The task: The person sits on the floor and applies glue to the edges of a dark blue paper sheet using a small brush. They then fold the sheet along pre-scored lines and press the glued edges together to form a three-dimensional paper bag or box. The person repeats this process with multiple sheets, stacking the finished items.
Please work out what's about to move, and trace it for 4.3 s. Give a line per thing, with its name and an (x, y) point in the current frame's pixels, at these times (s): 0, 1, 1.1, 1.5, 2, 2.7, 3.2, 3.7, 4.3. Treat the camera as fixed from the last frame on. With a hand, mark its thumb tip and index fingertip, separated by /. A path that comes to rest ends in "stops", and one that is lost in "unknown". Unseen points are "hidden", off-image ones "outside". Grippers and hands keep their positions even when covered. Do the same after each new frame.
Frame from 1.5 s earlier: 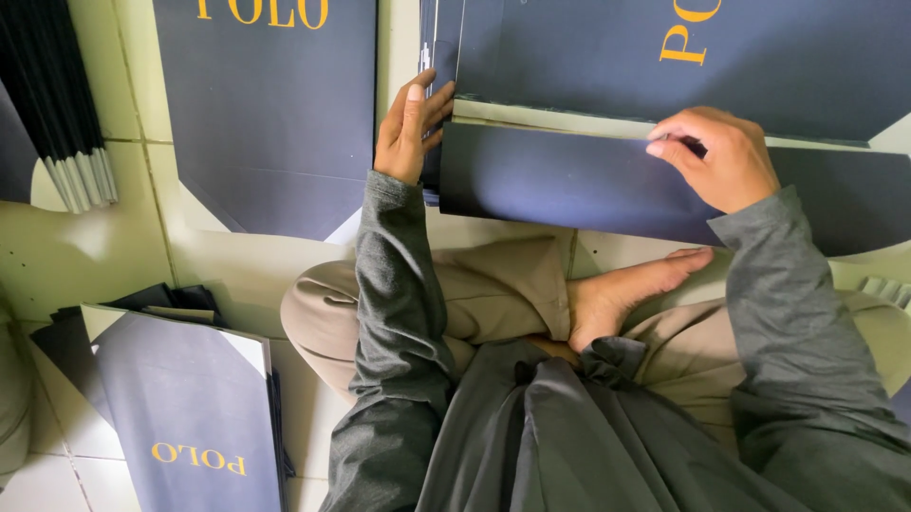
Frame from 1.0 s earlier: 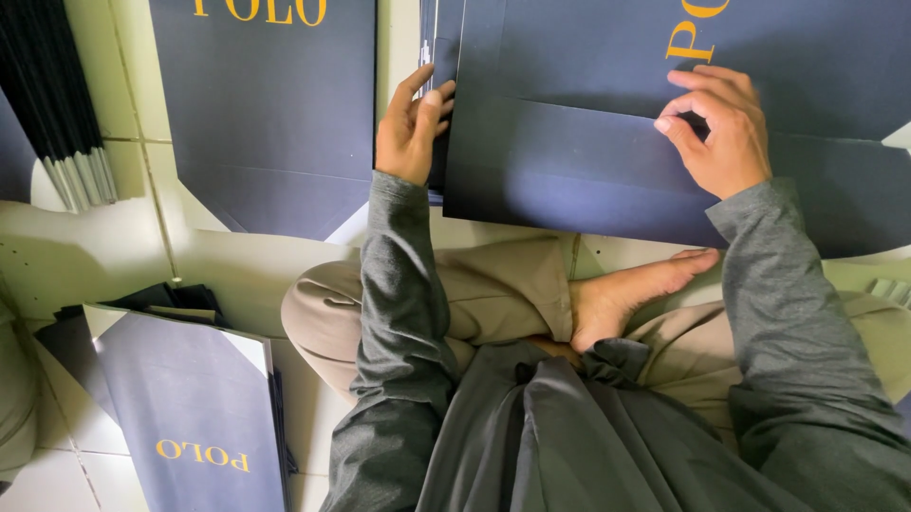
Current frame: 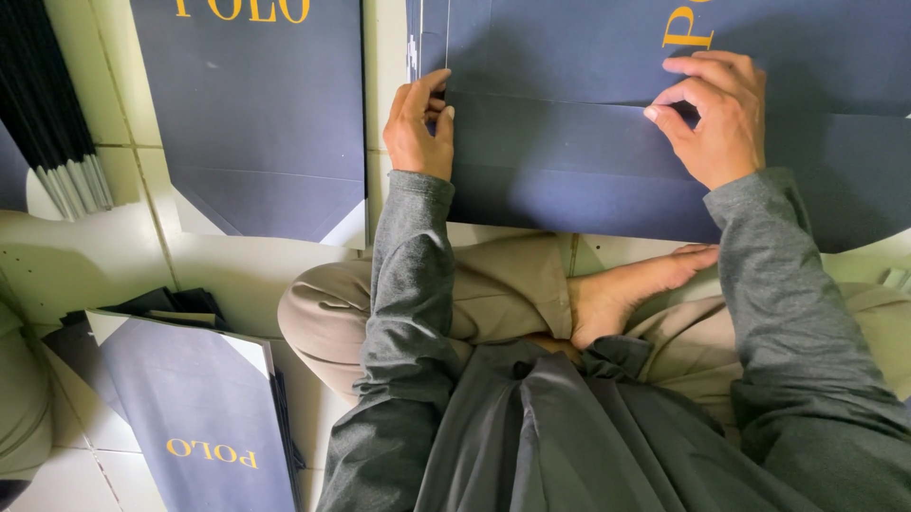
dark blue POLO paper bag sheet: (655, 94) (653, 93) (653, 93) (645, 89) (644, 89) (644, 89) (645, 87) (653, 80) (679, 88)
left hand: (440, 115)/(447, 75) (445, 118)/(445, 79) (446, 118)/(447, 82) (518, 153)/(492, 111) (523, 156)/(499, 115) (521, 157)/(501, 116) (523, 155)/(515, 113) stops
right hand: (648, 104)/(664, 108) (646, 105)/(661, 109) (647, 105)/(662, 111) (645, 102)/(659, 108) (647, 103)/(661, 106) (648, 104)/(662, 108) (645, 102)/(661, 105) (647, 103)/(667, 105) (680, 108)/(699, 110)

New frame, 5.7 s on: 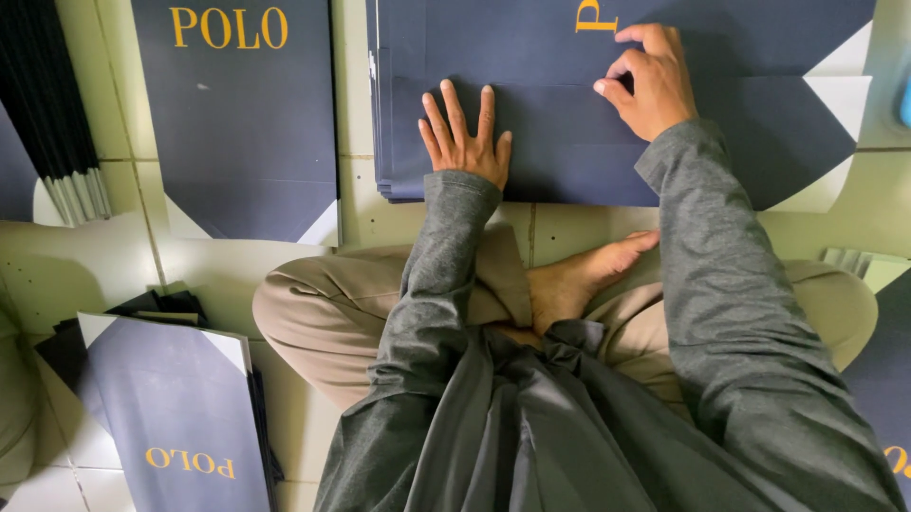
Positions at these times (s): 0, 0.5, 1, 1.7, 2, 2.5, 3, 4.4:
dark blue POLO paper bag sheet: (598, 68) (607, 60) (597, 61) (585, 55) stops
left hand: (508, 133)/(488, 88) (607, 126)/(585, 80) (600, 126)/(591, 74) (590, 125)/(586, 71) (639, 129)/(636, 75) (632, 133)/(634, 75) (633, 133)/(634, 75) (675, 137)/(674, 80)
right hand: (598, 82)/(615, 84) (617, 78)/(632, 76) (691, 73)/(704, 74) (679, 70)/(698, 73) (686, 70)/(702, 69) (756, 75)/(768, 76) (753, 74)/(768, 79) (732, 109)/(760, 76)

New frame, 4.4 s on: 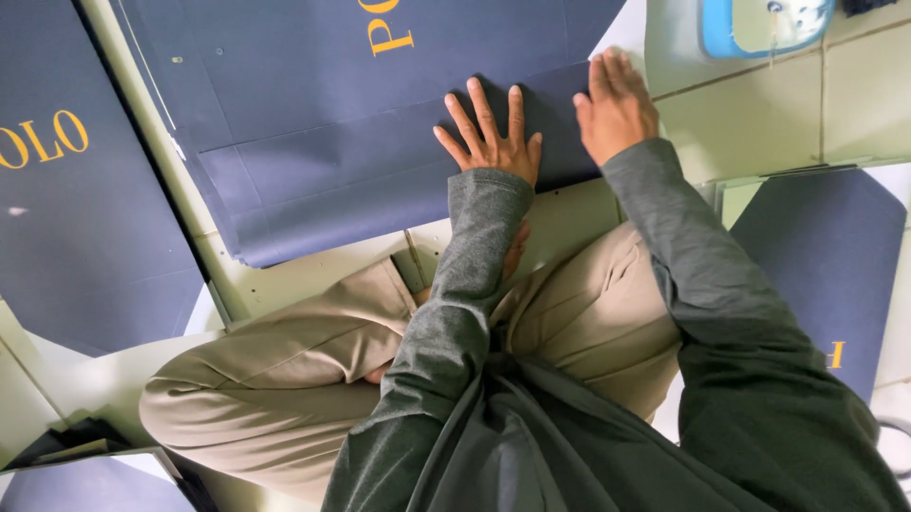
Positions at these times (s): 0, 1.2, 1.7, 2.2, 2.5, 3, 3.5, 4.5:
dark blue POLO paper bag sheet: (420, 82) (417, 93) (422, 98) (421, 104) (413, 104) (409, 98) (427, 100) (424, 104)
left hand: (538, 134)/(515, 84) (383, 129)/(341, 91) (385, 122)/(338, 89) (369, 122)/(336, 88) (328, 147)/(298, 114) (290, 167)/(258, 135) (283, 170)/(268, 131) (286, 171)/(269, 132)
right hand: (580, 95)/(594, 57) (538, 85)/(557, 24) (477, 112)/(494, 44) (461, 110)/(477, 43) (463, 111)/(481, 43) (452, 119)/(469, 50) (277, 221)/(280, 145) (480, 164)/(492, 101)

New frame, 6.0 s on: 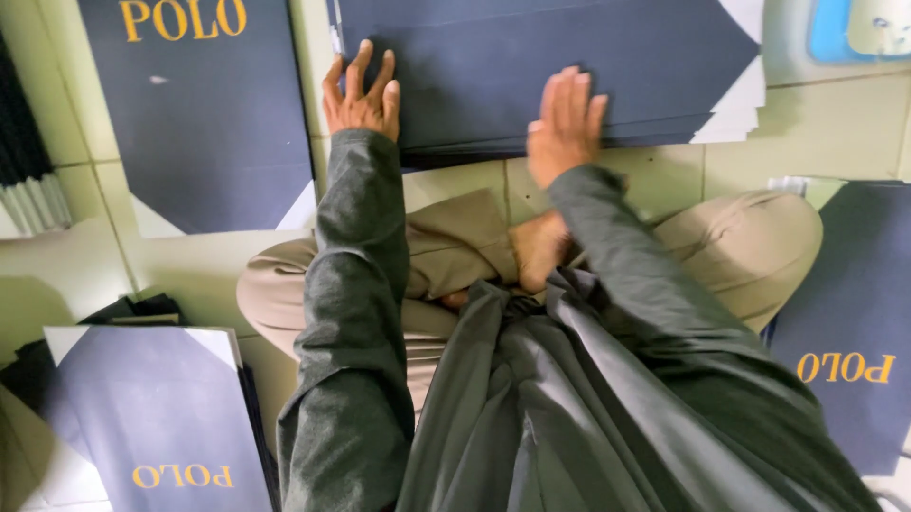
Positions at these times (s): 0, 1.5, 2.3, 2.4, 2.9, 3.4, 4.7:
dark blue POLO paper bag sheet: (541, 54) (503, 24) (517, 21) (517, 21) (521, 12) (513, 9) (505, 21)
left hand: (391, 86)/(389, 55) (405, 92)/(390, 49) (399, 96)/(385, 50) (400, 97)/(385, 50) (405, 99)/(389, 56) (430, 128)/(406, 87) (418, 142)/(394, 102)
right hand: (538, 125)/(556, 78) (640, 34)/outside (672, 22)/outside (658, 15)/outside (562, 49)/(582, 0) (434, 101)/(411, 62) outside

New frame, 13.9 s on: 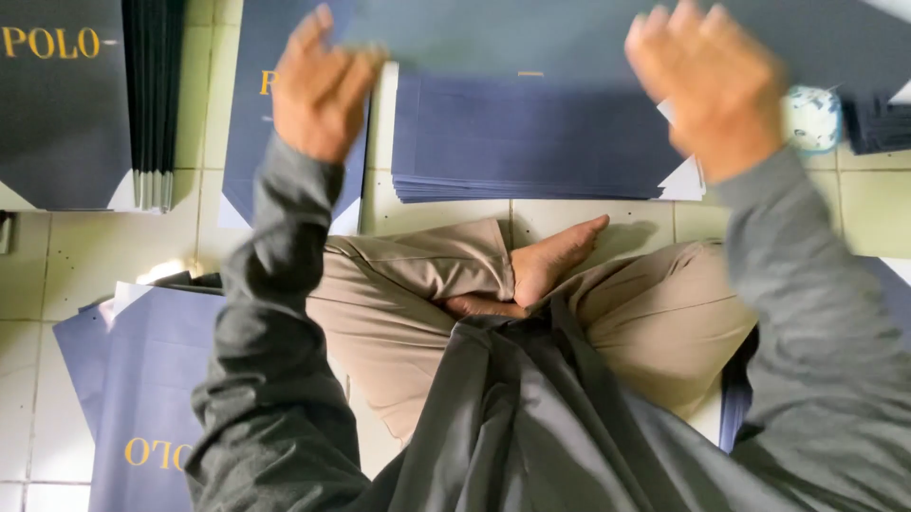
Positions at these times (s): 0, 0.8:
dark blue POLO paper bag sheet: (569, 31) (544, 116)
left hand: (364, 53)/(379, 52) (541, 166)/(540, 136)
right hand: (694, 45)/(645, 32) (554, 235)/(537, 224)

